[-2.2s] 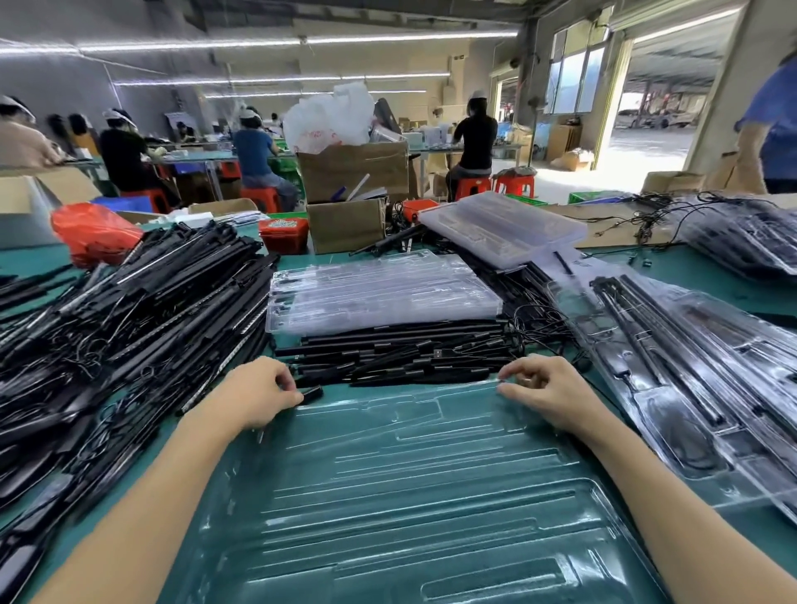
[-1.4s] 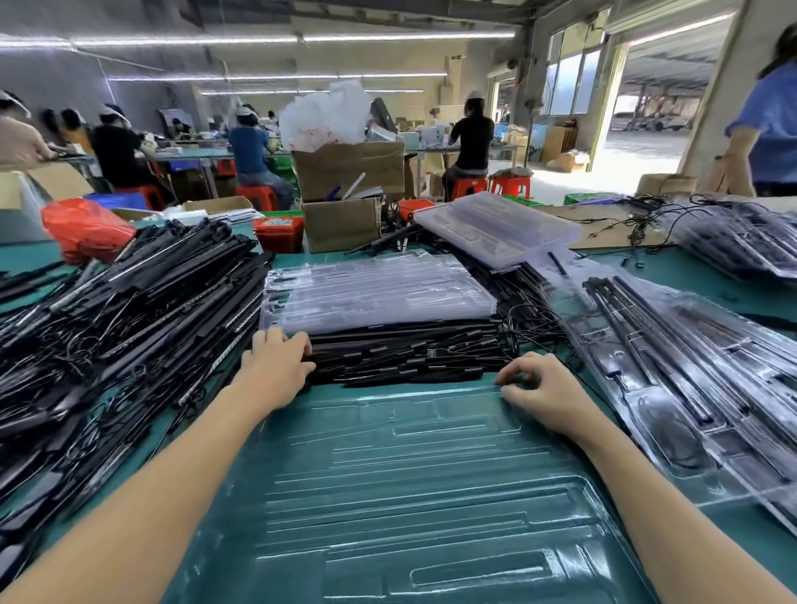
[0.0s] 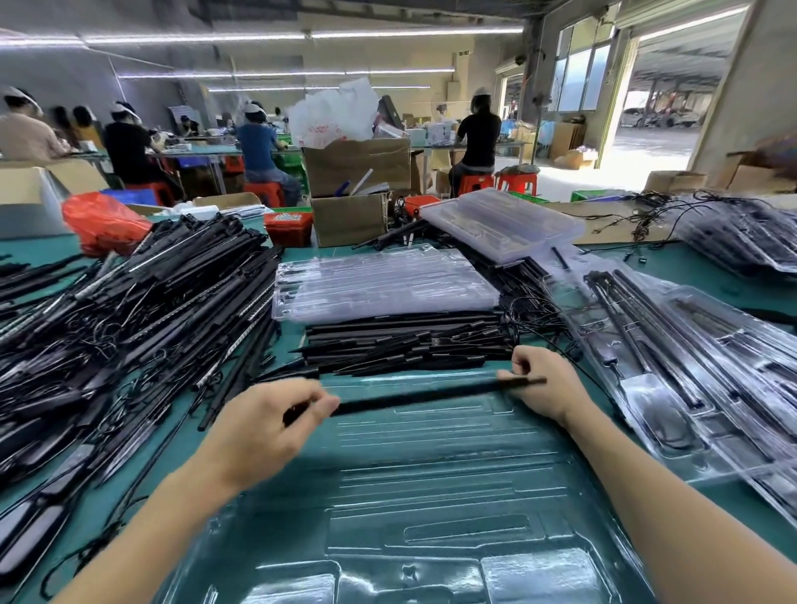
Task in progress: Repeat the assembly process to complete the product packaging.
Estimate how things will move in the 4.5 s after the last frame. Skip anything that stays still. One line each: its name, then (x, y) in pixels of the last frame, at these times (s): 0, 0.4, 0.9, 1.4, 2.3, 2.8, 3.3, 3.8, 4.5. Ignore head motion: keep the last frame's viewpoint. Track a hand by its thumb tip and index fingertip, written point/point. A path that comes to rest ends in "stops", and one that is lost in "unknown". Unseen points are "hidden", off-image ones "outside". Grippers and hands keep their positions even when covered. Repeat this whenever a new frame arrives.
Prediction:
long black tube: (417, 397) (407, 476) (407, 478) stops
short black pointed stake: hidden hidden hidden hidden hidden (441, 434) (481, 527) (475, 525) (475, 525)
left hand: (334, 401)/(329, 418) (338, 486)/(332, 479) (343, 482)/(332, 480) (350, 455)/(340, 455) (387, 371)/(384, 365) (448, 442)/(441, 433) (493, 530)/(481, 500) (309, 374)/(307, 381) (250, 357)/(222, 358)

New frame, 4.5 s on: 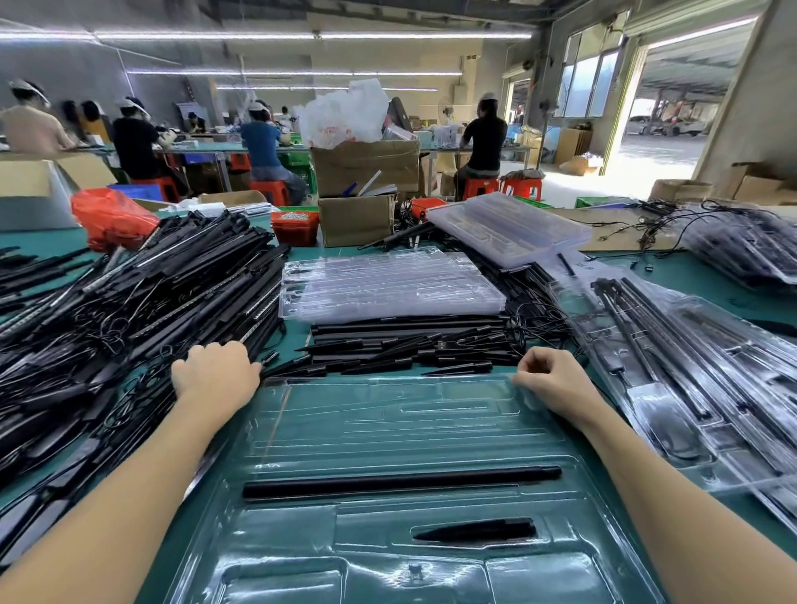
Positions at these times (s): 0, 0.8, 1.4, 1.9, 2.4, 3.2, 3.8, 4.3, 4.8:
black multi-arm LED lamp with cable and controller: (230, 342) (238, 277) (287, 271) (299, 217) (376, 180) (426, 300) (476, 332) (490, 314) (515, 297)
black multi-arm LED lamp with cable and controller: hidden hidden hidden hidden hidden hidden hidden (257, 378) (243, 362)
left hand: (257, 356)/(228, 356) (206, 284)/(222, 301) (271, 340)/(288, 341) (234, 308)/(258, 307) (271, 238)/(301, 257) (296, 385)/(297, 397) (197, 346)/(226, 317) (282, 449)/(291, 411) (259, 403)/(219, 415)
right hand: (515, 384)/(520, 384) (518, 385)/(523, 385) (513, 369)/(522, 380) (519, 362)/(527, 380) (444, 297)/(439, 305) (433, 256)/(435, 281) (450, 278)/(436, 273) (463, 248)/(442, 239) (462, 240)/(434, 225)

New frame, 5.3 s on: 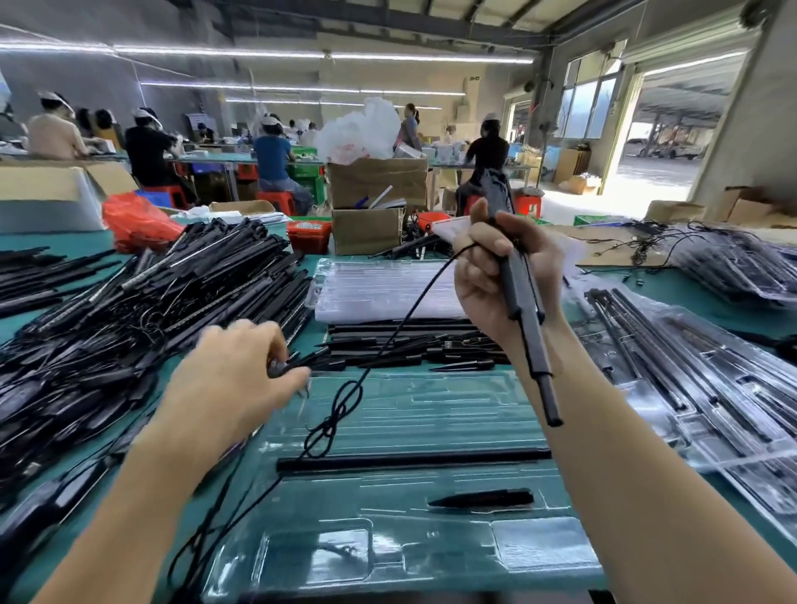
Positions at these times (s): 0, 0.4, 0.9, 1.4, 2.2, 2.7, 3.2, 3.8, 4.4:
black multi-arm LED lamp with cable and controller: (518, 280) (478, 298) (452, 318) (412, 354) (475, 222) (416, 187) (454, 274) (427, 289) (401, 357)
black multi-arm LED lamp with cable and controller: (276, 369) hidden hidden hidden hidden (252, 407) stops
left hand: (315, 361)/(286, 364) (355, 435)/(343, 476) (341, 231)/(372, 251) (383, 288)/(403, 295) (406, 410)/(442, 445) (490, 267)/(516, 265) (484, 441)/(455, 393) (332, 264)/(338, 279) (302, 322)/(314, 320)
right hand: (486, 220)/(477, 214) (461, 257)/(463, 260) (435, 286)/(434, 301) (381, 348)/(378, 363) (452, 164)/(441, 157) (397, 128)/(383, 131) (432, 249)/(434, 242) (443, 313)/(439, 292) (459, 279)/(451, 282)

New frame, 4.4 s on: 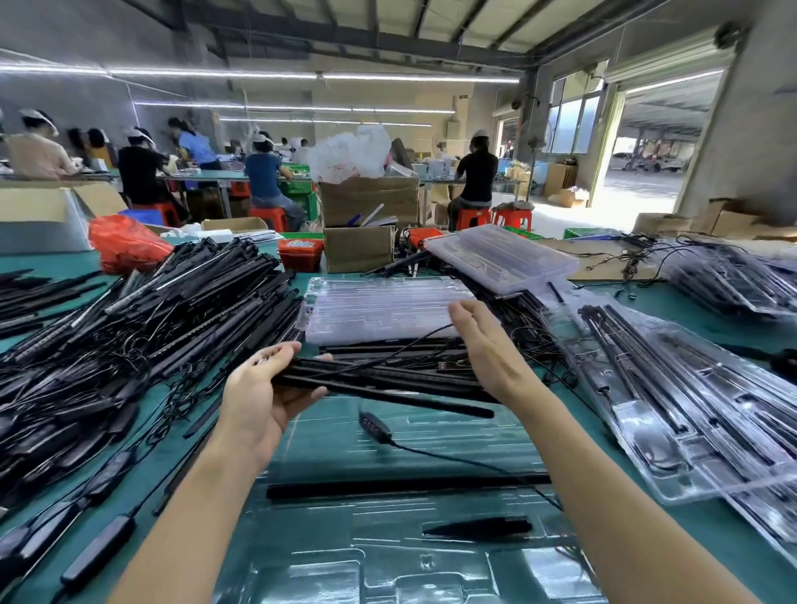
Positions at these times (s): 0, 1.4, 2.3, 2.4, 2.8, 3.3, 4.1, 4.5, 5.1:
black multi-arm LED lamp with cable and controller: (392, 384) (396, 411) (400, 482) (404, 487) (416, 499) (418, 512) (417, 515) (412, 506) (415, 508)
left hand: (289, 349)/(301, 346) (277, 390)/(282, 388) (295, 440)/(298, 454) (298, 453)/(293, 476) (346, 523)/(323, 517) (326, 525)/(317, 530) (294, 496)/(340, 484) (285, 489)/(321, 490) (312, 490)/(314, 497)
right hand: (451, 302)/(443, 304) (614, 282)/(655, 210) (575, 346)/(547, 386) (574, 350)/(538, 391) (571, 353)/(536, 390) (569, 352)/(534, 393) (558, 353)/(530, 392) (562, 352)/(525, 386) (560, 377)/(540, 389)

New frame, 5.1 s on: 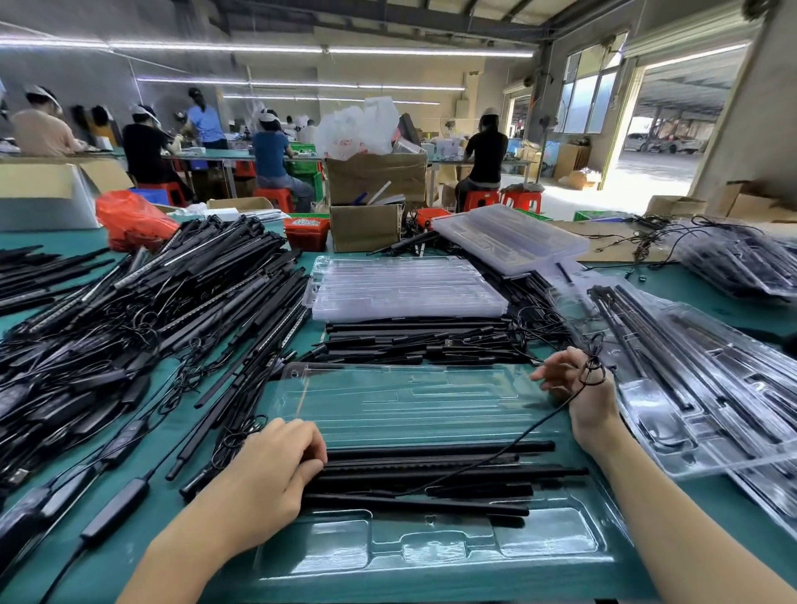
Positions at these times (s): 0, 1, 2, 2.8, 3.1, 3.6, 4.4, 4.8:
black multi-arm LED lamp with cable and controller: (421, 478) (419, 411) (427, 493) (422, 487) (421, 477) stops
left hand: (321, 458)/(323, 465) (320, 457)/(321, 440) (306, 502)/(326, 483) (332, 500)/(329, 488) (330, 494)/(325, 486) (321, 486)/(325, 489) (341, 493)/(337, 479) (335, 456)/(355, 409)
right hand: (568, 354)/(547, 366) (619, 351)/(614, 380) (587, 350)/(585, 346) (519, 384)/(537, 359) (543, 371)/(550, 363) (554, 365)/(554, 355) (553, 360)/(550, 355) (553, 355)/(554, 349)

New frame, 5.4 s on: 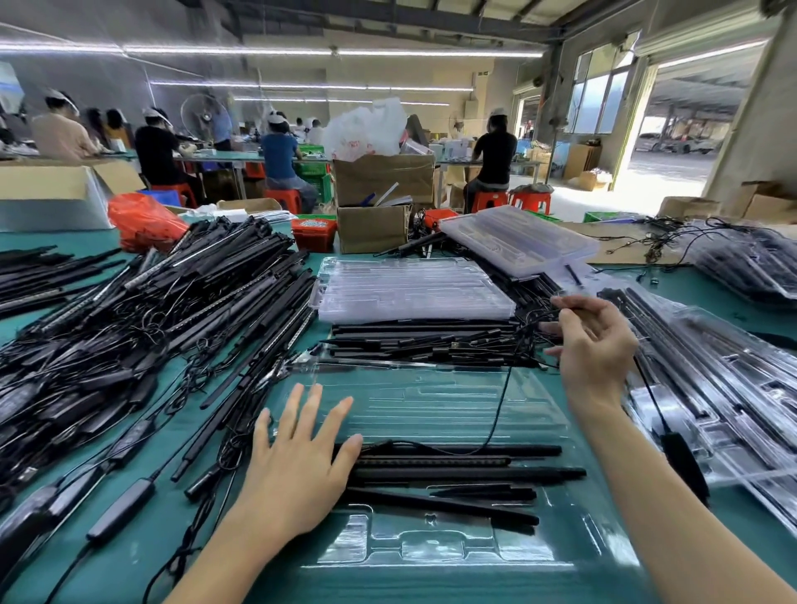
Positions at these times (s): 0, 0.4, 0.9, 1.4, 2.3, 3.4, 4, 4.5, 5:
left hand: (353, 432)/(346, 387) (444, 406)/(450, 399) (535, 387)/(551, 408) (461, 381)/(476, 398) (360, 321)/(368, 327) (428, 523)/(422, 530) (430, 536)/(444, 533) (450, 539)/(467, 449) (444, 533)/(435, 411)
right hand: (566, 313)/(565, 298) (510, 246)/(516, 215) (480, 214)/(487, 181) (479, 268)/(452, 273) (485, 339)/(510, 337) (532, 342)/(525, 340) (529, 343)/(516, 353) (526, 344)/(515, 355) (556, 322)/(505, 372)

